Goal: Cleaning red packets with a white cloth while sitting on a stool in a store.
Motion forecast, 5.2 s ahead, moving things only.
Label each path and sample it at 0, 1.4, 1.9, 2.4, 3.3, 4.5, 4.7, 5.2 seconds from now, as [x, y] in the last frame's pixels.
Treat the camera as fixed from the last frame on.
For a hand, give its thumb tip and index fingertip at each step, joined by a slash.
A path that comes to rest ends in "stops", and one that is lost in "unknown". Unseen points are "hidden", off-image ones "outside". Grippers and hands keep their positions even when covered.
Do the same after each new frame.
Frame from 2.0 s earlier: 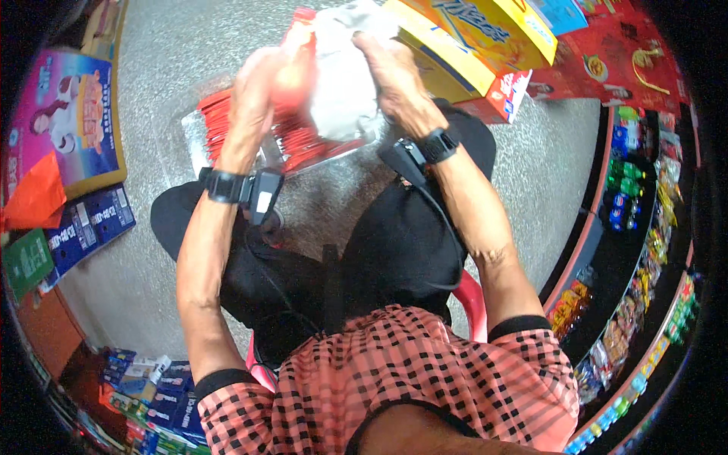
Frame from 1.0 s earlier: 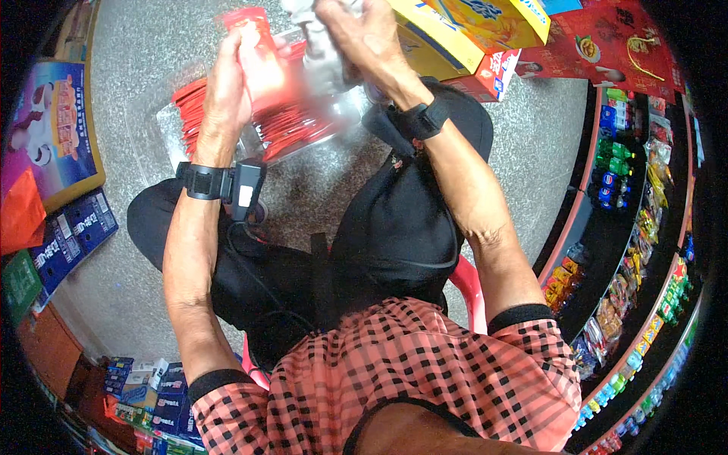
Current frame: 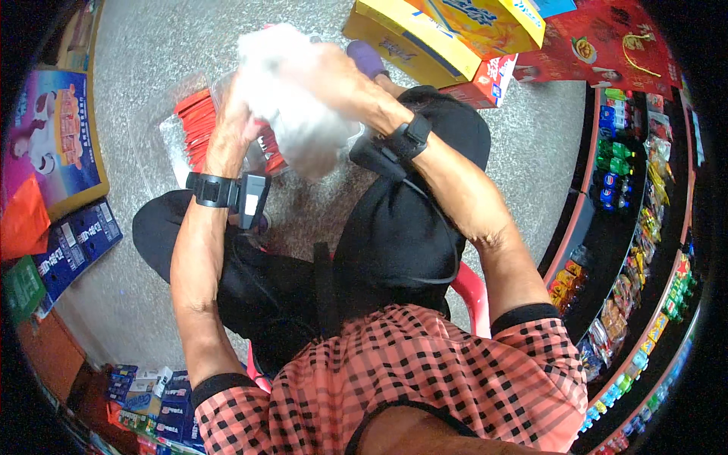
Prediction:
white cloth: [293, 97] [297, 118] [302, 112] [301, 121] [305, 112] [360, 138] [356, 140] [349, 148]
red packet with gold print: hidden [205, 84] [209, 80] [234, 62] [182, 62] [208, 164] [211, 165] [216, 166]
left hand: [261, 57]/[278, 54] [162, 60]/[187, 42] [148, 56]/[170, 35] [190, 40]/[201, 28] [168, 81]/[175, 55] [200, 170]/[202, 165] [202, 171]/[205, 169] [209, 171]/[211, 166]
right hand: [281, 75]/[290, 77] [289, 113]/[295, 105] [285, 73]/[289, 85] [280, 83]/[272, 83] [301, 59]/[282, 70] [345, 101]/[344, 98] [342, 101]/[341, 101] [337, 112]/[335, 112]

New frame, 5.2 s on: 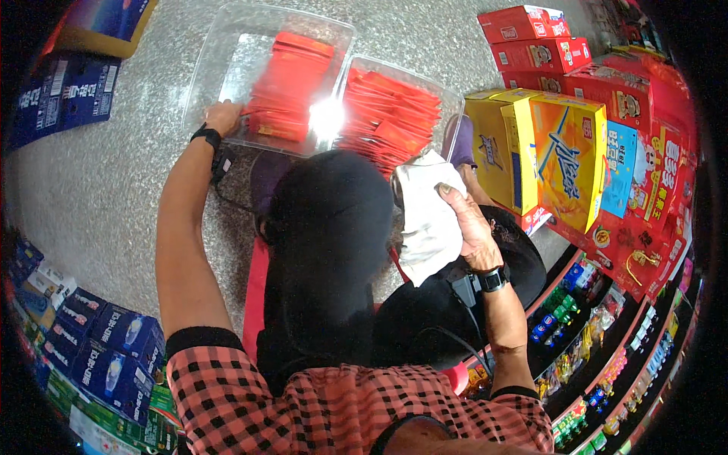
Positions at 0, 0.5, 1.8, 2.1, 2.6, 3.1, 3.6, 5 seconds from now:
white cloth: [428, 216] [425, 222] [424, 228] [422, 228] [422, 229] [421, 230] [421, 233] [419, 237]
left hand: [237, 111]/[241, 106] [236, 116]/[240, 106] [227, 115]/[228, 102] [224, 111]/[224, 109] [225, 110]/[230, 106] [234, 105]/[236, 98] [260, 107]/[268, 96] [265, 99]/[272, 88]
right hand: [444, 184]/[432, 175] [442, 191]/[429, 182] [440, 200]/[425, 195] [437, 203]/[424, 197] [438, 203]/[424, 197] [437, 205]/[424, 203] [436, 209]/[424, 206] [437, 212]/[423, 211]

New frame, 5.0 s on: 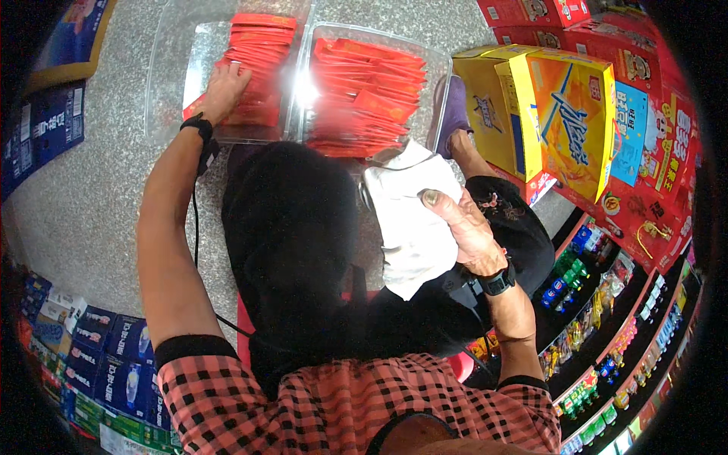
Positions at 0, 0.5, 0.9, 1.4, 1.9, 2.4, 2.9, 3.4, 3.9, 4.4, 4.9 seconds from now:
small bunch of red packets: [250, 71] [250, 71] [250, 71] [249, 72] [218, 59] [221, 57] [212, 74] [215, 67] [213, 65] [211, 67] [195, 77]
left hand: [241, 84]/[246, 72] [243, 77]/[245, 73] [244, 77]/[246, 73] [242, 80]/[245, 76] [203, 63]/[202, 60] [212, 63]/[210, 64] [208, 74]/[203, 87] [214, 70]/[209, 88] [218, 71]/[213, 83] [215, 70]/[212, 84] [204, 78]/[202, 88]

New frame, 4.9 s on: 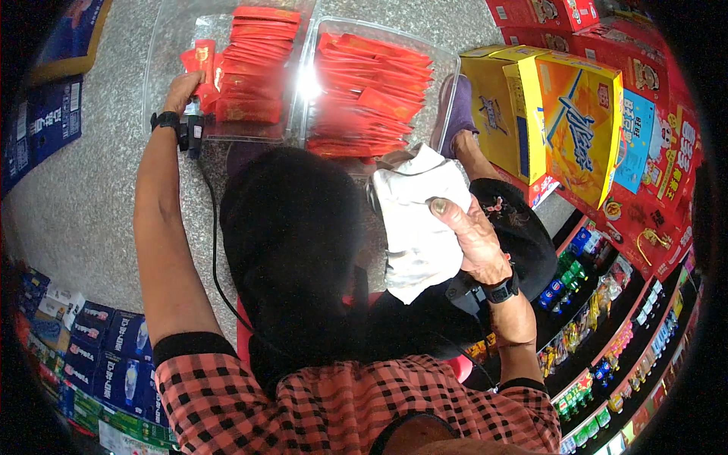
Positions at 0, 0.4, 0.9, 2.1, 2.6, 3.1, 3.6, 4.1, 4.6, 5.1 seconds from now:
small bunch of red packets: [201, 68] [211, 64] [226, 60] [201, 49] [231, 51] [243, 38] [222, 71] [233, 76] [219, 80] [228, 76]
left hand: [210, 70]/[207, 80] [216, 69]/[211, 83] [227, 66]/[225, 73] [208, 58]/[206, 53] [224, 57]/[230, 39] [241, 43]/[249, 23] [214, 77]/[222, 56] [216, 86]/[229, 73] [198, 91]/[209, 70] [224, 81]/[222, 71]
right hand: [439, 199]/[422, 189] [437, 201]/[420, 191] [438, 202]/[420, 192] [437, 202]/[418, 194] [431, 206]/[414, 198] [442, 218]/[421, 206] [445, 216]/[429, 209] [444, 210]/[431, 204] unknown

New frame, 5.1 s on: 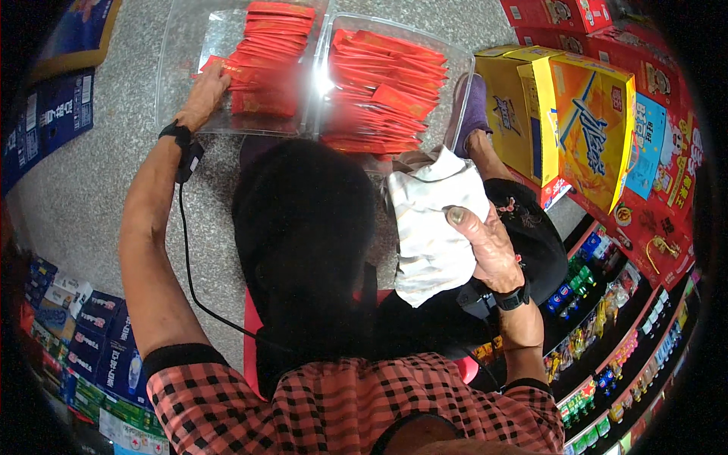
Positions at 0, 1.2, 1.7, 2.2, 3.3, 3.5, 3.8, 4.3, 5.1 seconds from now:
small bunch of red packets: [232, 73] [222, 84] [223, 84] [217, 88] [199, 82] stops
left hand: [227, 78]/[226, 68] [214, 84]/[215, 76] [206, 88]/[208, 76] [213, 88]/[224, 74] [239, 79]/[245, 49] [238, 72]/[252, 43] [231, 64]/[248, 40] [231, 63]/[246, 44] [231, 86]/[242, 66]

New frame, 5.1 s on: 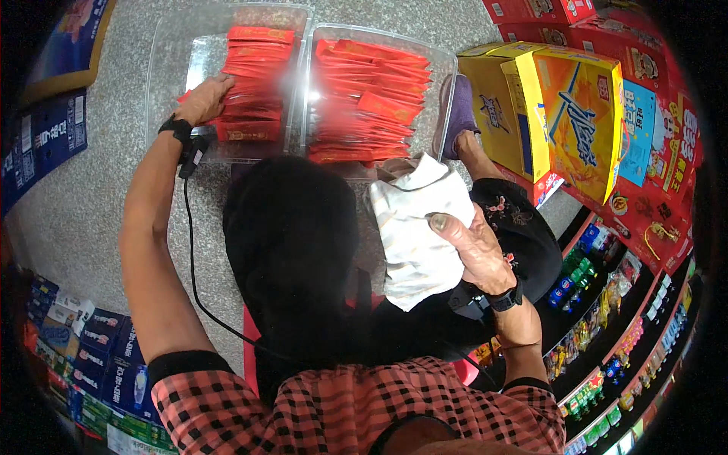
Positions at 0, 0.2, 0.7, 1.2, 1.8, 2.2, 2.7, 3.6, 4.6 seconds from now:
left hand: [224, 100]/[234, 79] [243, 104]/[242, 71] [245, 103]/[250, 83] [244, 80]/[240, 80] [243, 62]/[249, 46] [250, 64]/[260, 50] [251, 64]/[263, 50] [258, 75]/[266, 53] [196, 80]/[197, 75]
right hand: [436, 215]/[420, 209] [437, 216]/[421, 209] [436, 212]/[421, 208] [433, 218]/[417, 210] [436, 220]/[417, 210] [435, 220]/[418, 211] [437, 223]/[419, 214] [433, 223]/[420, 207] [442, 198]/[426, 187]

